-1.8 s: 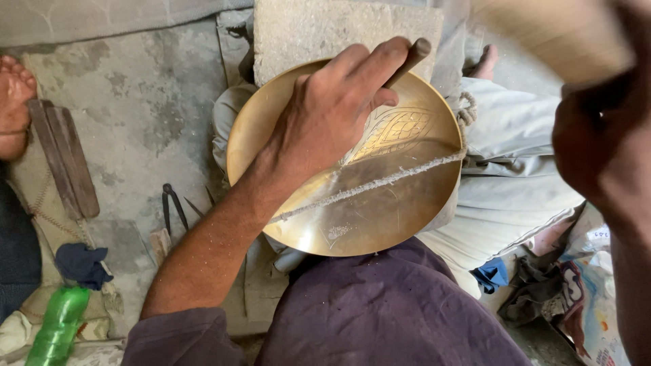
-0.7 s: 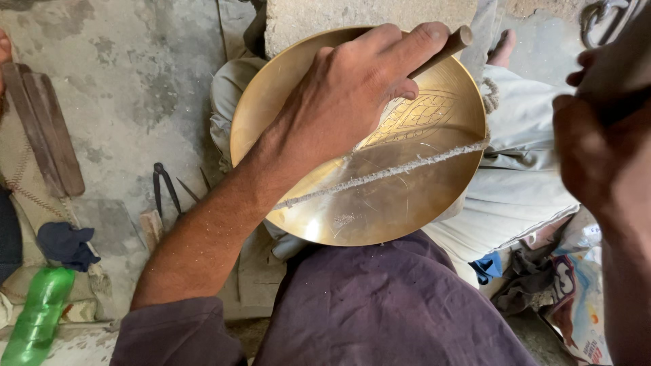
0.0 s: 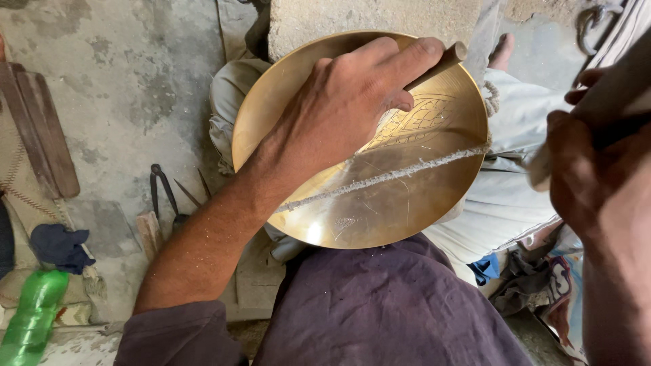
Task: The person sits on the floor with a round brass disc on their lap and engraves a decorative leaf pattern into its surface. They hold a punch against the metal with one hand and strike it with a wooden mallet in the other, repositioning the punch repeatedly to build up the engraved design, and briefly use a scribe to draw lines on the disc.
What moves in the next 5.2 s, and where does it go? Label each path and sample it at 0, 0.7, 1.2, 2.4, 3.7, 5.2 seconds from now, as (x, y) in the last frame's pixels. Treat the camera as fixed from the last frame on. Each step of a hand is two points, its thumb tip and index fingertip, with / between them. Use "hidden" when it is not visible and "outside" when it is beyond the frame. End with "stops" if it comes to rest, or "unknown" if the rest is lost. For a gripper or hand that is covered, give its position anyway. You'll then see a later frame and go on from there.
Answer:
metal engraving punch: (437, 65) (357, 42) (390, 19) (357, 32) (360, 71) (381, 26)
wooden mallet stick: (608, 107) (622, 123) hidden outside outside outside
left hand: (405, 92)/(438, 46) (379, 65)/(348, 39) (379, 57)/(378, 6) (378, 62)/(345, 21) (378, 90)/(351, 57) (391, 55)/(369, 4)
right hand: (571, 118)/(571, 100) (568, 160)/(616, 124) (601, 100)/(616, 70) outside outside (603, 7)/(609, 9)

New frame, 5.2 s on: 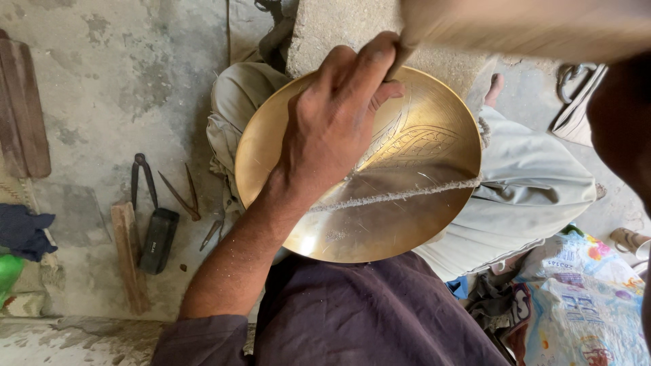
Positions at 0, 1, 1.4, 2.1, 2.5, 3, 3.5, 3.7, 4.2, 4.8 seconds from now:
metal engraving punch: (398, 61) (378, 68) (371, 75) (370, 90) (371, 92) (192, 177) (256, 199) (254, 196) (328, 63) (379, 38)
wooden mallet stick: (539, 26) (506, 15) (539, 12) (623, 5) (515, 96) (534, 219) (532, 229) (531, 225) (528, 216) outside
left hand: (402, 87)/(391, 40) (394, 89)/(369, 53) (388, 100)/(364, 65) (389, 111)/(365, 80) (387, 110)/(361, 93) (224, 179)/(196, 158) (282, 211)/(260, 183) (280, 208)/(259, 181) (371, 73)/(342, 34) (411, 45)/(381, 18)
right hand: (588, 70)/(593, 72) (582, 69)/(602, 50) (573, 64)/(576, 52) (599, 64)/(583, 43) (623, 113)/(609, 65) (507, 210)/(521, 209) (503, 218)/(523, 211) (503, 217)/(519, 212) (497, 211)/(514, 207) outside

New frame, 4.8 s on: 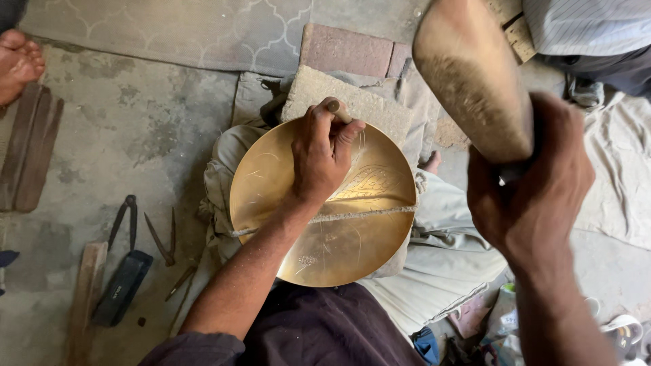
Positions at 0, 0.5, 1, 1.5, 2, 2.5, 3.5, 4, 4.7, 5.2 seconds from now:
metal engraving punch: (342, 115) (348, 122) (364, 122) (416, 155) (412, 151) (410, 143) (360, 116) (335, 130) (350, 135) (354, 130)
wooden mallet stick: (483, 86) (420, 95) (513, 123) (469, 178) (467, 182) (524, 219) (464, 121) (436, 124) (435, 113) (446, 109)
left hand: (362, 120)/(343, 104) (366, 128)/(352, 118) (377, 136)/(369, 116) (386, 147)/(412, 143) (385, 143)/(408, 139) (377, 126)/(411, 127) (368, 128)/(360, 103) (355, 138)/(340, 129) (365, 139)/(349, 135) (368, 144)/(354, 132)
right hand: (490, 138)/(520, 111) (503, 134)/(491, 94) (523, 167)/(517, 128) (476, 217)/(491, 195) (485, 238)/(489, 212) (510, 238)/(515, 218) (511, 169)/(508, 152) (512, 161)/(510, 141) (514, 155)/(515, 133) (513, 157)/(516, 134)

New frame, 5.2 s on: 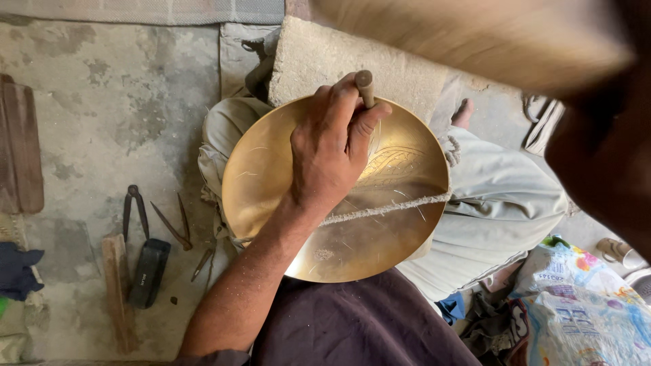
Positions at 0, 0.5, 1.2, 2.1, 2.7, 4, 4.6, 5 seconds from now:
metal engraving punch: (366, 91) (436, 120) (356, 93) (344, 87) (409, 107) (406, 90) (356, 89) (398, 92)
wooden mallet stick: (493, 43) (509, 127) (583, 152) (484, 49) (574, 153) (556, 118) (469, 83) (595, 96)
left hand: (386, 110)/(366, 93) (398, 116)/(428, 105) (382, 106)/(362, 82) (370, 106)/(346, 95) (393, 114)/(410, 91) (378, 108)/(395, 84) (369, 102)/(351, 81) (392, 114)/(400, 77)
right hand: (589, 106)/(601, 73) (555, 178)/(573, 155) (544, 201)/(567, 182) (562, 104)/(572, 78) (526, 201)/(546, 186) (535, 157)/(546, 145) (542, 145)/(552, 134) (557, 151)/(566, 140)

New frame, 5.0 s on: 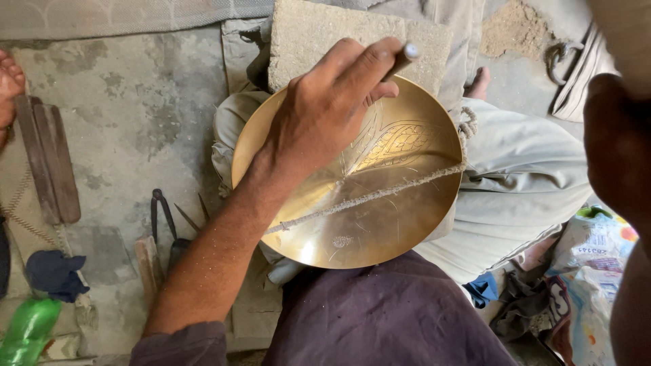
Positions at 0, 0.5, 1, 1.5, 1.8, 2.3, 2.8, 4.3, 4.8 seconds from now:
metal engraving punch: (399, 63) (436, 80) (418, 87) (365, 61) (371, 54) (373, 48) (367, 52) (354, 93) (364, 53)
wooden mallet stick: (625, 41) (530, 96) (495, 127) (588, 119) (620, 79) outside outside (461, 23) (626, 94)
left hand: (395, 87)/(398, 46) (389, 81)/(423, 66) (390, 82)/(403, 70) (382, 83)/(360, 42) (383, 78)/(360, 37) (375, 72)/(362, 34) (376, 77)/(357, 36) (374, 99)/(347, 94) (380, 84)/(355, 52)
right hand: (584, 108)/(593, 95) (542, 138)/(558, 119) (511, 175)/(528, 150) (530, 155)/(567, 129) (560, 92)/(601, 54) (556, 35)/outside (557, 31)/outside (560, 53)/(578, 46) (563, 142)/(575, 145)

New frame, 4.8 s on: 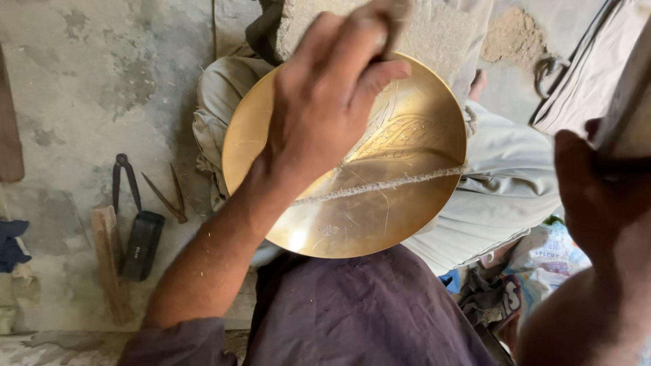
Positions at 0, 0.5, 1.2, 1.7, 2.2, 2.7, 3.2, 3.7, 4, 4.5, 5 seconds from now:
metal engraving punch: (392, 33) (422, 39) (447, 57) (450, 63) (447, 74) (446, 81) (433, 80) (184, 187) (224, 177) (310, 57) (319, 64)
wooden mallet stick: (626, 117) (578, 171) (537, 73) (534, 85) (528, 101) (525, 104) (492, 126) (520, 215) (520, 213) (526, 195) (624, 78)
left hand: (400, 70)/(384, 29) (406, 71)/(421, 24) (393, 68)/(435, 50) (399, 69)/(435, 58) (397, 72)/(435, 64) (397, 80)/(426, 71) (387, 74)/(422, 62) (211, 187)/(189, 173) (252, 186)/(227, 159) (344, 60)/(322, 58) (354, 57)/(332, 56)
right hand: (558, 156)/(568, 160) (576, 140)/(578, 133) (556, 115)/(559, 98) (542, 125)/(550, 103) (521, 149)/(551, 122) (515, 149)/(538, 134) (495, 178)/(509, 157) (491, 204)/(500, 200) (491, 202)/(504, 198) (484, 199)/(497, 193) (548, 137)/(585, 114)

